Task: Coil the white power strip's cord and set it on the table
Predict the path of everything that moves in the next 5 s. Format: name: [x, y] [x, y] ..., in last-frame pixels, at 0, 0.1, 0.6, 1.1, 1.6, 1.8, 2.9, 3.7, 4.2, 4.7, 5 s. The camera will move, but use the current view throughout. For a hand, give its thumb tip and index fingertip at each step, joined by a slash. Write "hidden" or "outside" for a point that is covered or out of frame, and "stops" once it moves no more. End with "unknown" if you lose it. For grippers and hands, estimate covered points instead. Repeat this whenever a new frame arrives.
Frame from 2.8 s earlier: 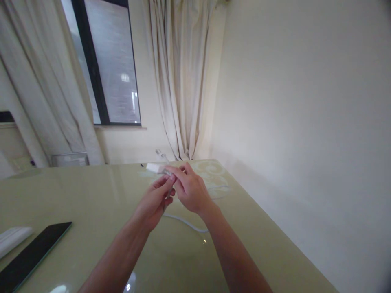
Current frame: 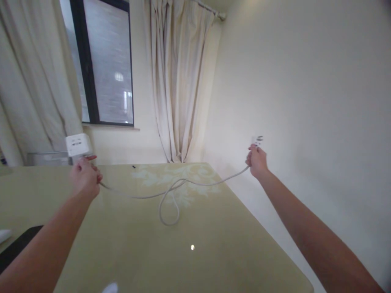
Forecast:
white power strip with cord: [78, 145] [117, 141] [194, 168] [192, 162] [189, 162] [182, 165] [151, 197] [150, 222] [199, 248] [248, 175] [199, 152]
left hand: [91, 155]/[101, 158] [119, 158]/[124, 155] [170, 170]/[173, 170] [170, 168]/[169, 171] [169, 168]/[169, 167] [165, 167]/[164, 171] [150, 160]/[148, 167] [158, 166]/[157, 171] [121, 175]/[117, 179] [91, 160]/[96, 170] [150, 165]/[154, 162]
right hand: [249, 142]/[250, 151] [214, 147]/[214, 151] [166, 175]/[164, 171] [168, 166]/[170, 166] [174, 161]/[175, 165] [175, 161]/[166, 177] [163, 186]/[161, 188] [160, 192]/[152, 190] [194, 219]/[188, 221] [235, 182]/[232, 186] [194, 164]/[194, 168]

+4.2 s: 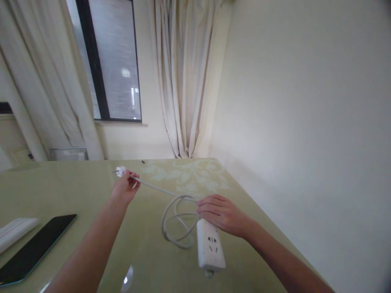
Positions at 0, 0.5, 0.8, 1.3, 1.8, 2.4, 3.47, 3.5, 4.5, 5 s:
white power strip with cord: [210, 245] [264, 173] [208, 148] [176, 153] [164, 157] [157, 160] [131, 157] [128, 156] [143, 164] [157, 174]
left hand: [131, 171]/[128, 175] [103, 156]/[108, 166] [159, 162]/[162, 158] [181, 174]/[183, 171] [177, 171]/[175, 170] [166, 168]/[168, 173] [164, 161]/[166, 168] [162, 160]/[165, 168] [163, 168]/[162, 172] [172, 179]/[171, 183]
right hand: [205, 217]/[198, 218] [248, 180]/[244, 183] [203, 161]/[203, 165] [179, 169]/[179, 166] [177, 166]/[171, 170] [191, 162]/[188, 169] [178, 180]/[174, 175] [178, 180]/[175, 175] [164, 207]/[172, 209] [207, 234]/[212, 238]

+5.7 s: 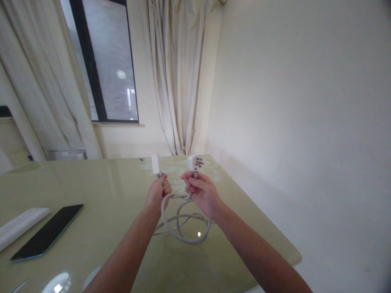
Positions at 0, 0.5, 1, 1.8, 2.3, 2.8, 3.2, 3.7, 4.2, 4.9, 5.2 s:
white power strip with cord: [156, 164] [156, 169] [142, 164] [166, 207] [172, 224] [191, 224] [177, 251] [159, 252] [81, 216] [153, 162] [148, 171]
left hand: [170, 171]/[165, 177] [171, 177]/[165, 187] [154, 168]/[154, 170] [160, 208]/[154, 212] [154, 221]/[155, 227] [179, 253]/[176, 236] [166, 248]/[171, 246] [144, 254]/[156, 252] [118, 216]/[123, 219] [146, 173]/[148, 180] [145, 179]/[147, 187]
right hand: [190, 174]/[193, 181] [184, 177]/[181, 185] [198, 187]/[192, 197] [203, 167]/[200, 173] [195, 164]/[190, 172] [192, 163]/[186, 171] [198, 159]/[194, 166] [203, 158]/[200, 164] [207, 162]/[206, 167] [190, 169]/[185, 166] [184, 176]/[181, 172]

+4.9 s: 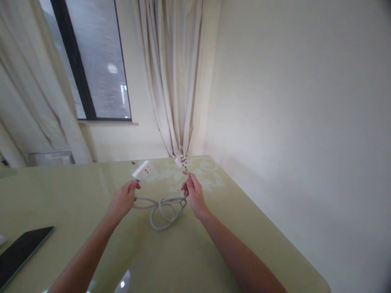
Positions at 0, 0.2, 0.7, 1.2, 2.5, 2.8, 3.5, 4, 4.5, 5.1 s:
white power strip with cord: [143, 171] [138, 180] [130, 186] [112, 189] [98, 181] [98, 181] [98, 181] [96, 181] [128, 191] [153, 188]
left hand: [136, 182]/[139, 189] [136, 187]/[139, 197] [153, 188]/[154, 185] [156, 208]/[159, 193] [184, 214]/[183, 222] [185, 219]/[183, 221] [173, 200]/[169, 208] [140, 192]/[139, 197] [168, 177]/[167, 183] [168, 183]/[169, 176]
right hand: [188, 177]/[183, 172] [182, 183]/[178, 178] [184, 188]/[181, 185] [187, 187]/[183, 189] unknown

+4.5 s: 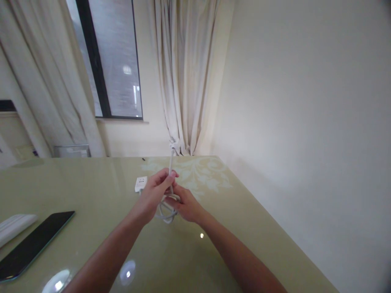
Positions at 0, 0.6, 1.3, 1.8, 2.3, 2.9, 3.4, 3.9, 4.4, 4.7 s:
white power strip with cord: [141, 184] [164, 183] [164, 190] [175, 191] [174, 180] [176, 175] [176, 174] [181, 174] [183, 179] [181, 179]
left hand: [177, 173]/[176, 180] [176, 180]/[177, 173] [183, 199]/[193, 198] [182, 187]/[174, 192] [191, 190]/[193, 187] [185, 188]/[185, 178] [185, 184]/[186, 183] [189, 187]/[189, 187] [184, 183]/[186, 185] [185, 182]/[186, 178]
right hand: [165, 197]/[162, 195] [183, 176]/[181, 178] [196, 165]/[188, 170] [230, 151]/[227, 159] [244, 153]/[234, 157] [222, 157]/[237, 147] [215, 164]/[231, 150] [200, 171]/[209, 156] [190, 174]/[196, 157] [183, 178]/[194, 170]

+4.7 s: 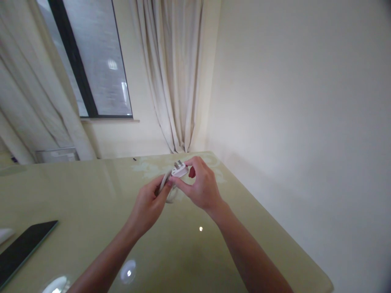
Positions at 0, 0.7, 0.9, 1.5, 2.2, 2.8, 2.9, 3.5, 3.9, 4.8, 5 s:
white power strip with cord: [167, 179] [167, 181] [168, 181] [168, 183] [165, 179] [169, 177] [169, 176] [174, 175] [177, 174] [189, 183] [192, 186]
left hand: [174, 182]/[176, 177] [170, 182]/[177, 172] [169, 180]/[176, 173] [174, 190]/[177, 177] [169, 184]/[169, 170] [166, 196]/[174, 188] [171, 192]/[176, 185] [173, 180]/[178, 175] [161, 179]/[162, 177] [157, 179]/[151, 185] [154, 190]/[148, 192]
right hand: [172, 178]/[184, 168] [170, 186]/[178, 176] [171, 188]/[177, 177] [171, 197]/[172, 185] [167, 201]/[168, 188] [182, 176]/[176, 168] [178, 182]/[170, 172] [175, 181]/[171, 177] [175, 182]/[172, 182] [204, 157]/[201, 152] [210, 152]/[210, 152]

